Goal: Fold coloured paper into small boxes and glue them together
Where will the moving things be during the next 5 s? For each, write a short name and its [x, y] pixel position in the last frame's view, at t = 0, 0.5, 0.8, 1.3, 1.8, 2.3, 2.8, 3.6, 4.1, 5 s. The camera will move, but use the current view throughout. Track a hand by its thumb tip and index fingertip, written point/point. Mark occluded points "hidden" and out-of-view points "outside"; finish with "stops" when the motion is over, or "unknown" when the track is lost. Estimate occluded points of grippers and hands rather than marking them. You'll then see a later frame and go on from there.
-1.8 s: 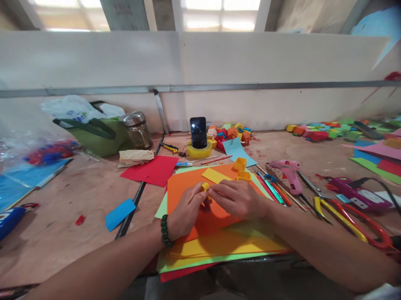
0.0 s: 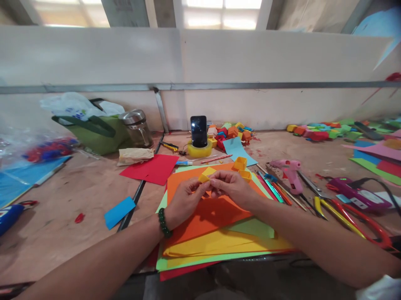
yellow accordion-folded paper strip: [204, 179] [209, 188] [207, 189] [205, 184] [207, 184] [210, 187] hidden hidden hidden [210, 193]
left hand: [211, 183]/[210, 193] [208, 192]/[206, 204] [211, 187]/[207, 204] [213, 184]/[210, 195] [209, 189]/[211, 193] [210, 189]/[209, 200] [217, 197]/[213, 207] [215, 187]/[212, 198] [213, 183]/[210, 198] [211, 189]/[209, 188]
right hand: [210, 180]/[210, 185] [212, 187]/[210, 190] [216, 192]/[209, 193] [212, 192]/[207, 189] [213, 189]/[211, 195] [209, 186]/[211, 187] [209, 189]/[216, 195] [212, 192]/[215, 196] [210, 193]/[216, 196] [207, 203]/[210, 190]

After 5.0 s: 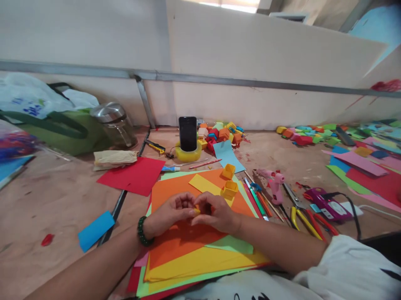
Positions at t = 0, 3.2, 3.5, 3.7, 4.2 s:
yellow accordion-folded paper strip: [197, 211] [210, 178] [211, 181] stops
pink hot glue gun: [274, 182] [252, 204] [249, 204] stops
left hand: [198, 210]/[196, 203] [212, 183]/[213, 182] [214, 187]/[213, 187] stops
right hand: [193, 224]/[197, 205] [242, 216]/[234, 204] [239, 215]/[230, 199] [238, 215]/[229, 203] [237, 215]/[227, 196]

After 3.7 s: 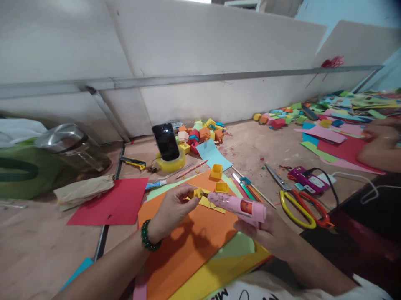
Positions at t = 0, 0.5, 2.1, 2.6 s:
yellow accordion-folded paper strip: [199, 193] [198, 194] [173, 180] [159, 169]
pink hot glue gun: [241, 208] [239, 207] [266, 174] [261, 172]
left hand: [203, 198]/[203, 198] [203, 199]/[202, 199] [174, 177]/[172, 172] [155, 171]/[153, 156]
right hand: [232, 224]/[222, 212] [232, 225]/[218, 204] [269, 176]/[277, 185] [215, 171]/[215, 171]

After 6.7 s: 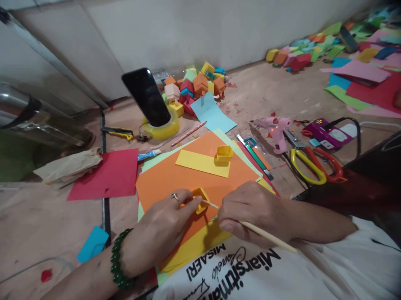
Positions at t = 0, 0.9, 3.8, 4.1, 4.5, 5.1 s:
yellow accordion-folded paper strip: [198, 202] [195, 202] [134, 186] [149, 188] [167, 190] [191, 192]
small yellow paper box: [200, 201] [199, 199] [148, 169] [183, 193] hidden hidden
thin wooden stick: [251, 227] [238, 250] hidden [253, 168] stops
left hand: [187, 209]/[201, 205] [189, 207]/[197, 208] [139, 186]/[121, 149] [178, 192]/[160, 167] [184, 195]/[183, 180] [179, 192]/[186, 170]
right hand: [224, 225]/[229, 229] [214, 241]/[225, 241] unknown

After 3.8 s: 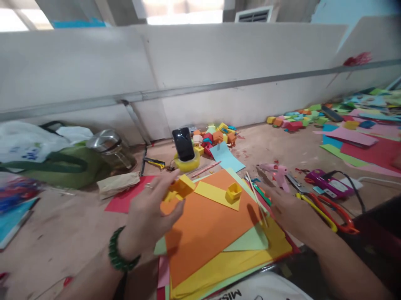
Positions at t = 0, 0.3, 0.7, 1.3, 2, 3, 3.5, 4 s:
yellow accordion-folded paper strip: [174, 197] [182, 200] [193, 204] [209, 210] [209, 209] [211, 209] [197, 199] [194, 192]
small yellow paper box: [184, 187] [205, 207] hidden hidden hidden [198, 194] [184, 188] [178, 184]
left hand: [174, 199]/[174, 171] [198, 210]/[197, 183] [202, 214]/[210, 192] [198, 211]/[211, 188] [198, 208]/[208, 185] [214, 215]/[212, 209] [201, 203]/[194, 192] [194, 195]/[193, 188]

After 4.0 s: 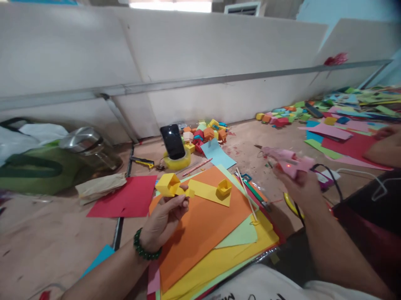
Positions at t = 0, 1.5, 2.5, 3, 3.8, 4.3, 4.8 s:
yellow accordion-folded paper strip: [185, 193] [185, 196] [185, 197] [189, 196] [215, 211] [213, 243] [189, 194]
small yellow paper box: [168, 185] [165, 187] [165, 187] [170, 187] [199, 192] [188, 234] [170, 202]
pink hot glue gun: hidden [235, 207] [279, 154] [263, 171] stops
left hand: [185, 196]/[184, 188] [184, 201]/[185, 190] [186, 201]/[180, 186] [190, 202]/[188, 194] [197, 220]/[188, 215] [191, 241]/[204, 223] [181, 206]/[177, 184]

